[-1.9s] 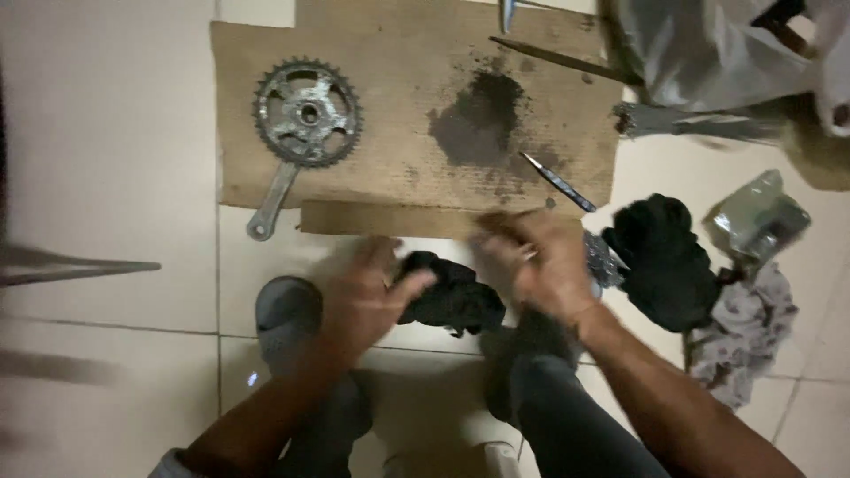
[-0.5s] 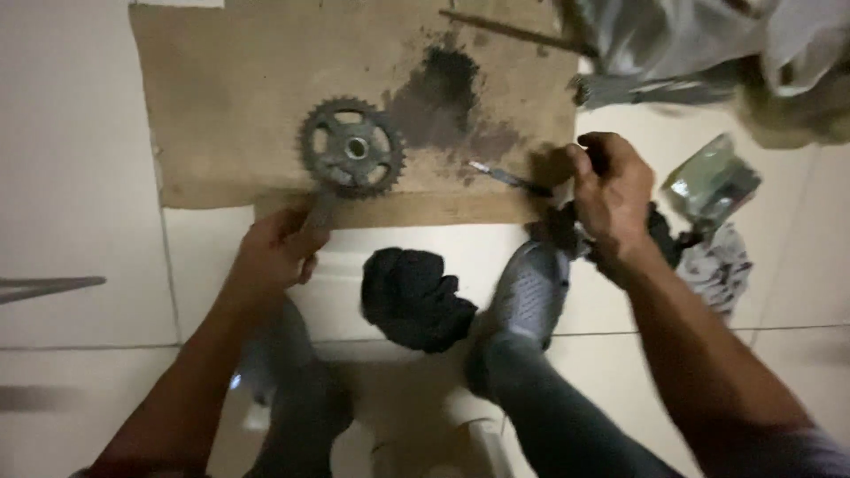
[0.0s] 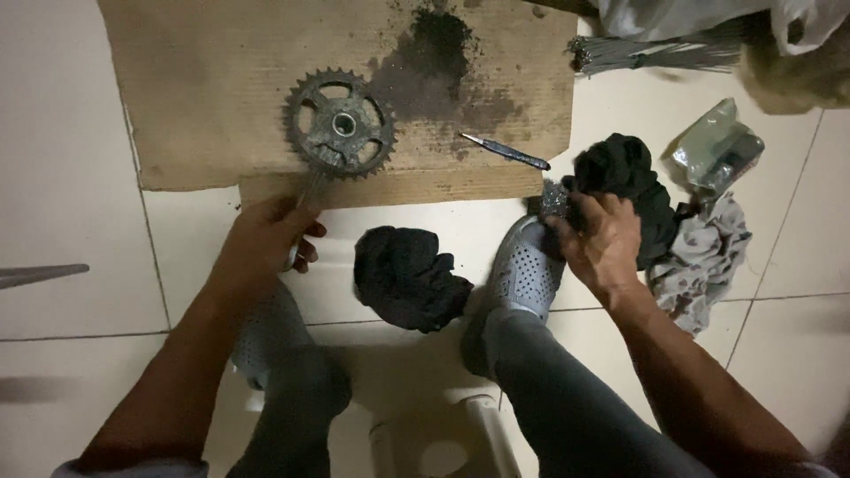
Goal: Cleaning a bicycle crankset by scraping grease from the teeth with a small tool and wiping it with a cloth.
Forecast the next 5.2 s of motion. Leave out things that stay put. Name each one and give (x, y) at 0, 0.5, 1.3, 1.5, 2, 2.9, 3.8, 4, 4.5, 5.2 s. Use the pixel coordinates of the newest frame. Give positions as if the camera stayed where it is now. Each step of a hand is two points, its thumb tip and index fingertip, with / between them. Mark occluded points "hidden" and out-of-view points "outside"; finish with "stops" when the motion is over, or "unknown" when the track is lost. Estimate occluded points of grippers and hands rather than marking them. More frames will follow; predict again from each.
bicycle crankset: (339, 130) (334, 131) (325, 130) (326, 131) (330, 135) (331, 137) (324, 133) (324, 136) (317, 138) (326, 134)
steel wool scrubber: (555, 202) (591, 181) (315, 145) (334, 124) (371, 122) (348, 140) (329, 99) (315, 114) (322, 147) (297, 127)
left hand: (324, 195)/(316, 214) (322, 207)/(324, 233) (317, 201)/(331, 228) (317, 197)/(328, 231) (318, 201)/(324, 236) (317, 201)/(321, 236) (313, 195)/(320, 235) (316, 197)/(320, 236) (300, 197)/(297, 236) (295, 194)/(302, 231)
right hand: (549, 221)/(570, 198) (621, 177)/(604, 145) (340, 161)/(327, 137) (369, 162)/(365, 143) (394, 154)/(373, 116) (401, 190)/(382, 163) (357, 139)/(359, 132) (337, 137)/(340, 125) (342, 174)/(338, 160) (334, 145)/(328, 143)

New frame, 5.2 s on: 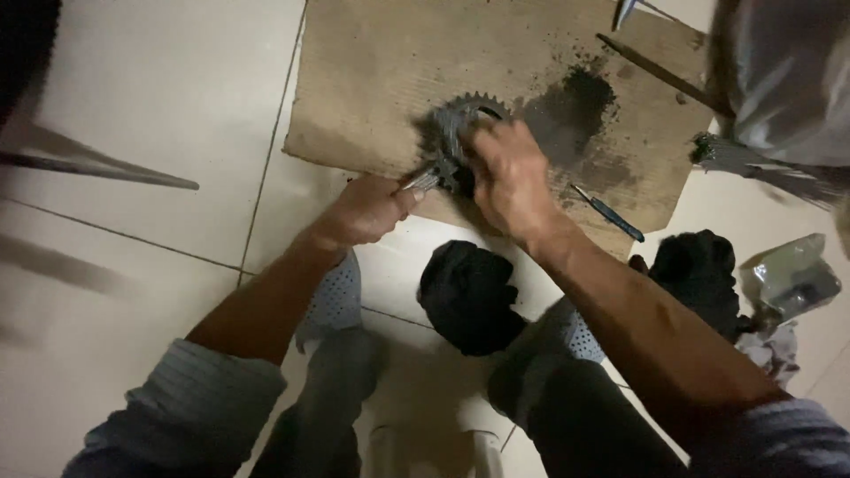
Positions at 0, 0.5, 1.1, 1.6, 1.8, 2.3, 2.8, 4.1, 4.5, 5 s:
steel wool scrubber: (456, 134) (476, 176) (495, 154) (496, 153) (485, 149) (501, 141) (492, 138) (488, 128) (483, 133) (470, 141)
right hand: (473, 159)/(469, 156) (484, 198)/(478, 196) (497, 177)/(497, 158) (500, 160)/(495, 131) (504, 158)/(490, 135) (485, 158)/(493, 118) (487, 153)/(489, 119) (476, 124)/(487, 122) (473, 127)/(479, 129) (456, 138)/(466, 144)

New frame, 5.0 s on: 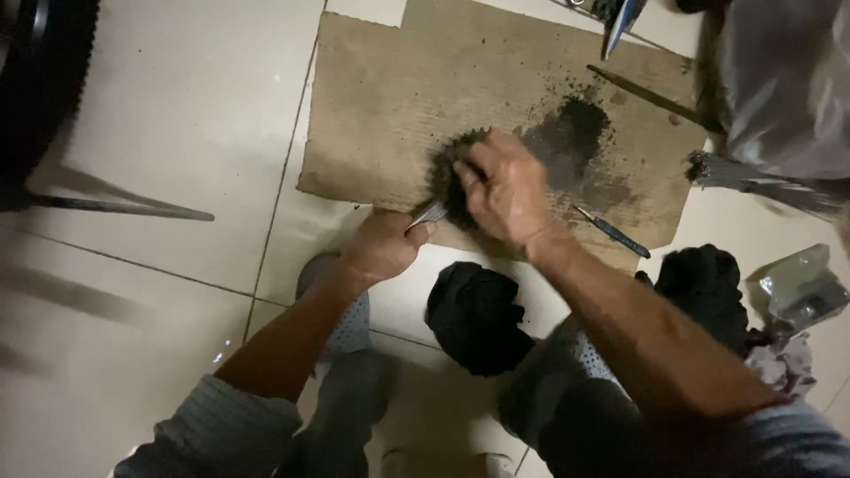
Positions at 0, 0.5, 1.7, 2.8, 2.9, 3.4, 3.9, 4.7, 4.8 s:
bicycle crankset: (460, 178) (456, 176) (463, 167) (472, 146) stops
steel wool scrubber: (471, 167) (472, 152) (459, 194) (496, 196) (517, 181) (499, 189) (475, 191) (486, 201) (482, 194)
left hand: (429, 221)/(408, 244) (424, 214)/(408, 247) (429, 211)/(410, 249) (434, 206)/(417, 227) (433, 204)/(421, 228) stops
right hand: (458, 165)/(468, 170) (461, 151)/(468, 147) (444, 195)/(461, 196) (480, 194)/(485, 191) (504, 184)/(509, 179) (487, 189)/(493, 182) (466, 196)/(475, 194) (479, 204)/(485, 206) (473, 195)/(482, 200)

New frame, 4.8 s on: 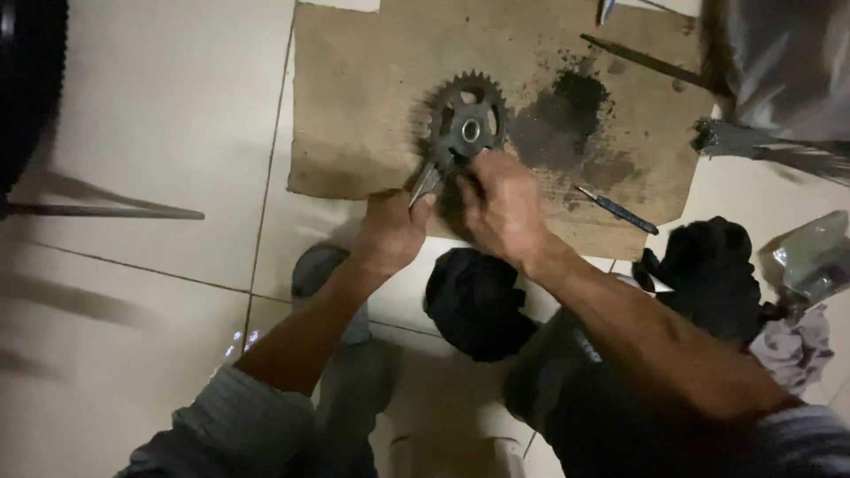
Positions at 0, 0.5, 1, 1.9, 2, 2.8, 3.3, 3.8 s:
steel wool scrubber: (471, 178) (503, 186) (519, 151) (517, 165) (525, 138) (512, 121) (495, 110) (493, 92)
left hand: (423, 192)/(418, 215) (420, 197)/(414, 220) (418, 197)/(411, 219) (418, 181)/(412, 207) (425, 198)/(414, 222) (426, 214)/(410, 215) (428, 211)/(412, 211) (421, 216)/(412, 218)
right hand: (462, 179)/(472, 183) (494, 190)/(499, 183) (510, 155)/(518, 153) (501, 163)/(515, 167) (508, 136)/(524, 137) (502, 116)/(510, 119) (508, 103)/(508, 104) (484, 89)/(485, 97)

